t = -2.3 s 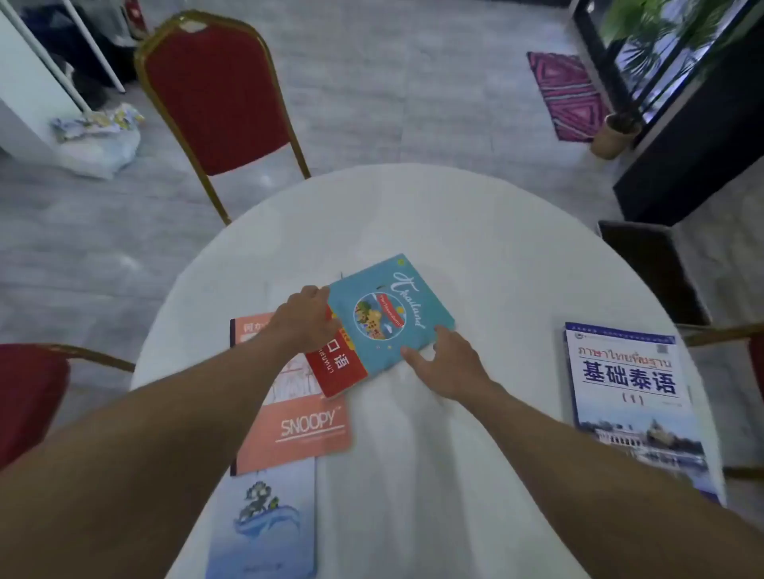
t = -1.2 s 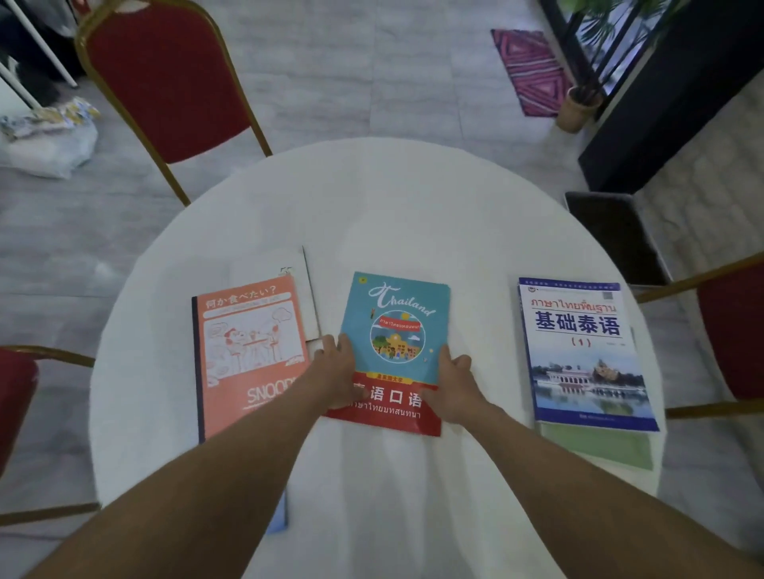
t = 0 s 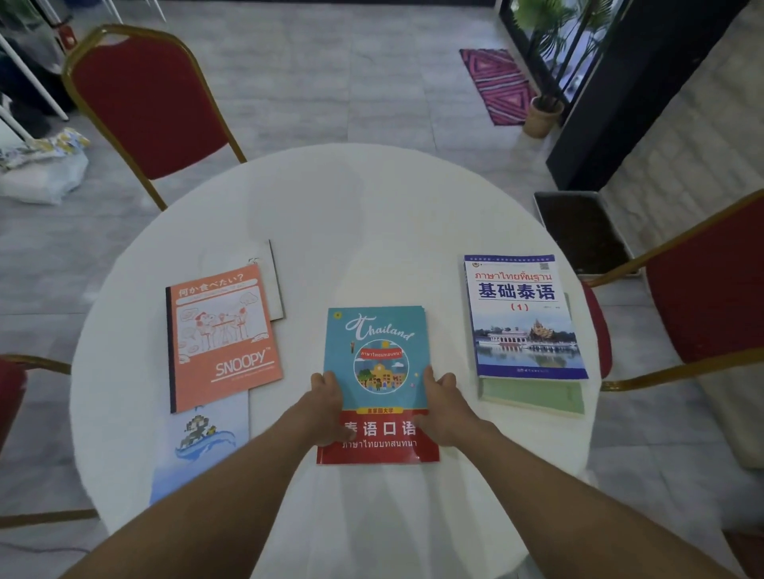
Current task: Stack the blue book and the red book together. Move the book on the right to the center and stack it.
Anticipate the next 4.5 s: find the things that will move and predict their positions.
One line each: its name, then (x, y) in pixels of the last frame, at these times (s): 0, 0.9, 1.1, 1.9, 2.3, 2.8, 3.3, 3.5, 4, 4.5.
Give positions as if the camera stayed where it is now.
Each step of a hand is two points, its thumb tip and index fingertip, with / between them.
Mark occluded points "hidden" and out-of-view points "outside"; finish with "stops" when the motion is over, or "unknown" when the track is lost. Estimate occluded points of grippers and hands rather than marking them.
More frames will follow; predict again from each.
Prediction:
blue and white Thai textbook: (522, 315) (518, 317) (512, 318) (397, 363) (375, 379) (372, 381) stops
left hand: (358, 430)/(335, 379) (500, 346)/(477, 328) (477, 337)/(466, 322) (360, 391)/(355, 371) (350, 393)/(324, 365) (349, 399)/(328, 372) (349, 403)/(328, 368) (343, 395)/(322, 365) (225, 360)/(206, 351) (189, 361)/(172, 356)
right hand: (410, 414)/(427, 362) (527, 352)/(552, 338) (518, 352)/(544, 333) (404, 382)/(435, 337) (398, 400)/(421, 358) (395, 403)/(418, 362) (399, 408)/(419, 366) (391, 399)/(419, 357) (293, 352)/(308, 327) (253, 350)/(265, 335)

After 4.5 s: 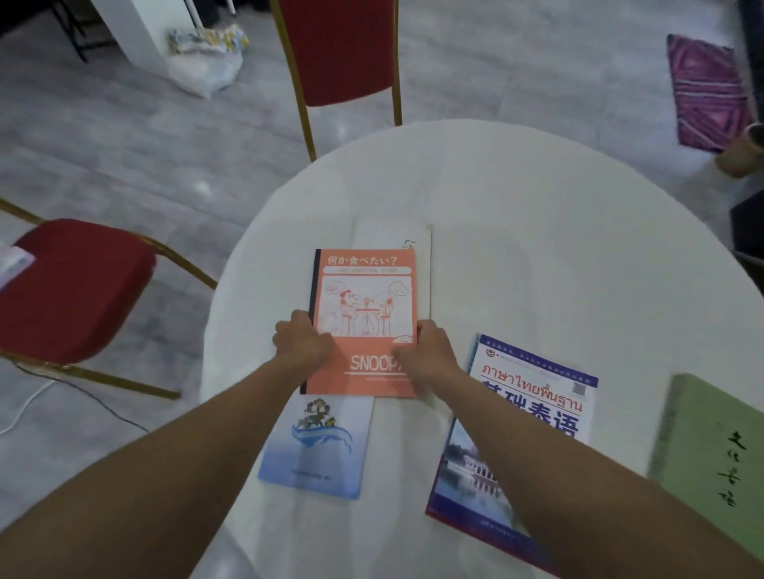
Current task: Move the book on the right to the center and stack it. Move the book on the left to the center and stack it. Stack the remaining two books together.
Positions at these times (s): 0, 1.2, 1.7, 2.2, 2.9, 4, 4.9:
orange Snoopy notebook: (364, 320) (523, 453) (514, 446) stops
light blue cartoon booklet: (320, 427) (320, 427) (320, 427) (320, 427) (320, 427) (320, 414) (331, 404)
white book: (392, 257) (392, 257) (392, 257) (392, 257) (392, 257) (387, 270) (431, 274)
left hand: (328, 337)/(310, 321) (482, 439)/(470, 403) (481, 439)/(466, 401) (481, 436)/(466, 396) (482, 442)/(462, 396) (355, 367)/(299, 325) (357, 343)/(337, 334)
right hand: (393, 350)/(405, 334) (556, 515)/(571, 461) (549, 492)/(584, 424) (552, 493)/(587, 424) (550, 493)/(573, 448) (388, 303)/(427, 295) (460, 303)/(462, 287)

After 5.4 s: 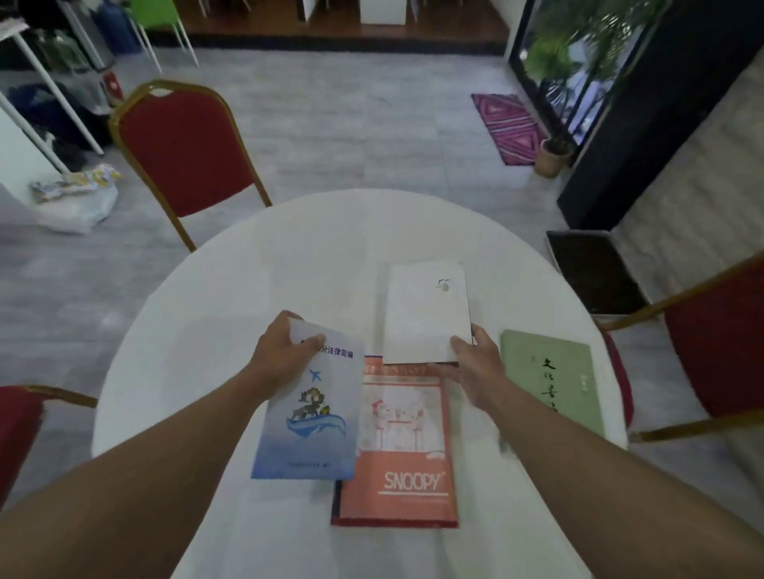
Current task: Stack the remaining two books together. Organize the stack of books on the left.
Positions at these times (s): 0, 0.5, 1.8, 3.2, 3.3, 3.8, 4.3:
light blue cartoon booklet: (313, 401) (441, 429) (435, 445) (549, 398) stops
white book: (427, 312) (549, 378) (561, 393) hidden hidden hidden hidden
left hand: (323, 335)/(306, 332) (453, 359)/(429, 360) (446, 376)/(428, 392) (517, 380)/(508, 372) (515, 378)/(507, 373) (496, 380)/(483, 367) (376, 400)/(350, 379)
right hand: (452, 342)/(454, 326) (573, 414)/(572, 402) (530, 418)/(566, 391) (580, 391)/(592, 381) (579, 391)/(592, 381) (571, 379)/(588, 364) (438, 393)/(455, 384)

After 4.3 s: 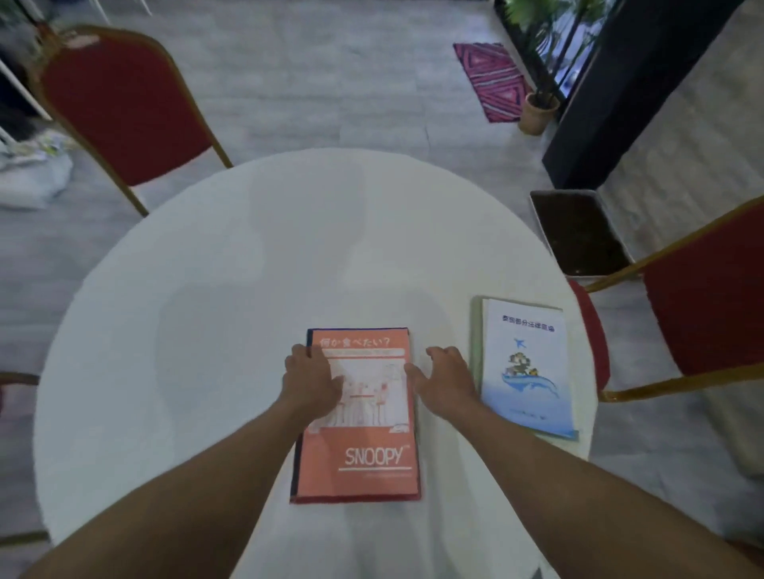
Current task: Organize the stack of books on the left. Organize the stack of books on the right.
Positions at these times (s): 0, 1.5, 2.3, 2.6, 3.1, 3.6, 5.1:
teal and red Thailand book: hidden (337, 323) (342, 326) (338, 325) (333, 347) (333, 408) hidden
orange Snoopy notebook: (357, 411) (342, 347) (346, 349) (343, 348) (339, 351) (340, 412) (325, 402)
left hand: (342, 372)/(316, 350) (286, 345)/(281, 317) (291, 353)/(286, 323) (284, 356)/(283, 321) (284, 345)/(281, 323) (288, 403)/(283, 396) (498, 358)/(473, 358)
right hand: (408, 363)/(428, 354) (388, 345)/(389, 321) (394, 354)/(393, 333) (392, 353)/(390, 334) (383, 349)/(386, 324) (374, 406)/(376, 398) (539, 365)/(562, 371)

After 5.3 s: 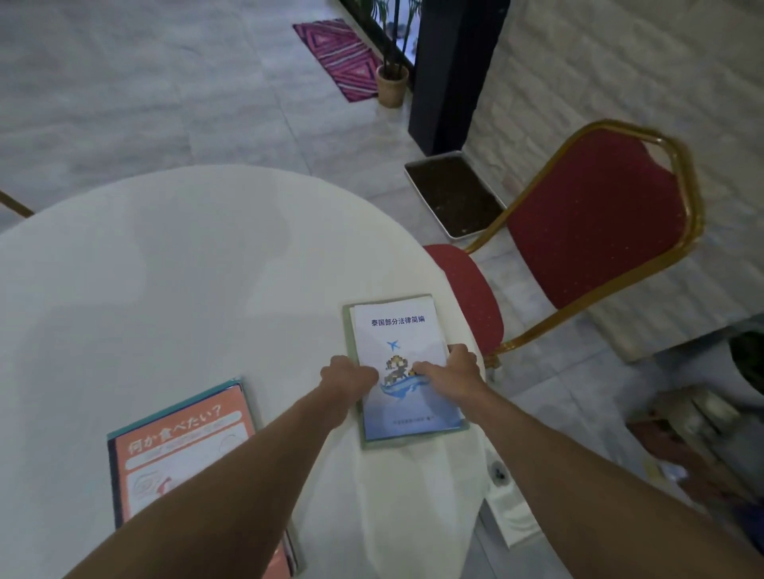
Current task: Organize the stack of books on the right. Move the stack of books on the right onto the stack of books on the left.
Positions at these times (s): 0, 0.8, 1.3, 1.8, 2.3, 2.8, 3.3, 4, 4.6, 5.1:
orange Snoopy notebook: (197, 484) (197, 484) (197, 484) (197, 484) (197, 484) (197, 484) (197, 484) (197, 484) (197, 484) (209, 503)
light blue cartoon booklet: (405, 367) (376, 361) (376, 364) (373, 361) (370, 367) (370, 373) (368, 371) (379, 409) stops
thick green book: (402, 369) (378, 327) (378, 332) (375, 328) (372, 334) (374, 340) (370, 346) (376, 404) stops
left hand: (371, 381)/(354, 376) (336, 369)/(330, 315) (328, 375)/(328, 326) (319, 372)/(323, 324) (319, 378)/(321, 329) (320, 382)/(319, 338) (316, 382)/(322, 343) (326, 408)/(324, 416) (231, 424)/(218, 409) (140, 520)/(118, 521)
right hand: (408, 364)/(434, 361) (406, 365)/(421, 322) (409, 365)/(421, 334) (411, 367)/(417, 328) (409, 371)/(414, 334) (412, 376)/(413, 356) (413, 371)/(407, 337) (415, 396)/(425, 398) (328, 376)/(347, 348) (218, 489)/(263, 443)

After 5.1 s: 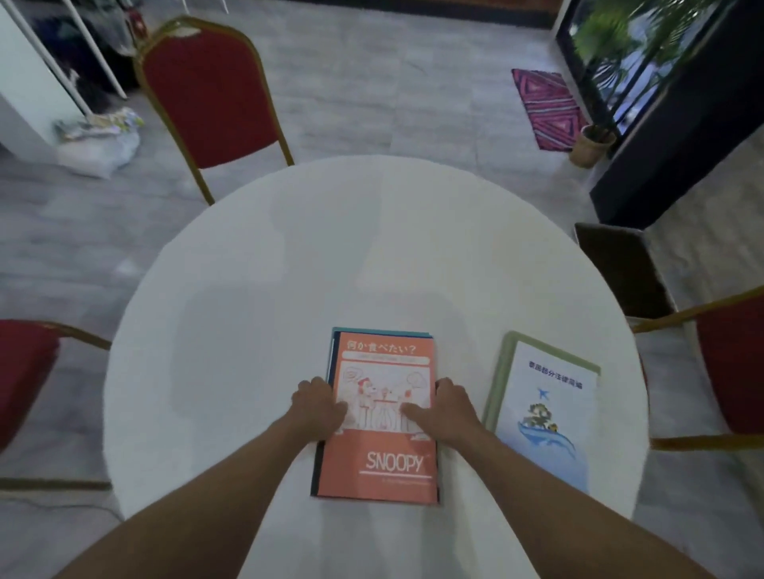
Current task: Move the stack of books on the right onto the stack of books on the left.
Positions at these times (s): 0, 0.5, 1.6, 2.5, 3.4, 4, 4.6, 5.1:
orange Snoopy notebook: (380, 414) (379, 386) (389, 298) stops
light blue cartoon booklet: (546, 415) (546, 415) (546, 415) (546, 415) (546, 415) (544, 420) (504, 368) (408, 292)
thick green book: (542, 409) (542, 409) (542, 409) (542, 409) (542, 409) (539, 413) (500, 363) (407, 290)
left hand: (342, 397)/(321, 389) (344, 376)/(328, 363) (356, 290)/(345, 272) (361, 292)/(354, 280) (427, 328)/(418, 302) (516, 403)/(488, 398) (479, 349)/(452, 354) (379, 282)/(373, 285)
right hand: (401, 406)/(433, 393) (403, 381)/(427, 367) (416, 293)/(438, 279) (415, 295)/(434, 282) (474, 318)/(487, 305) (567, 423)/(580, 438) (524, 366)/(533, 381) (432, 293)/(448, 301)

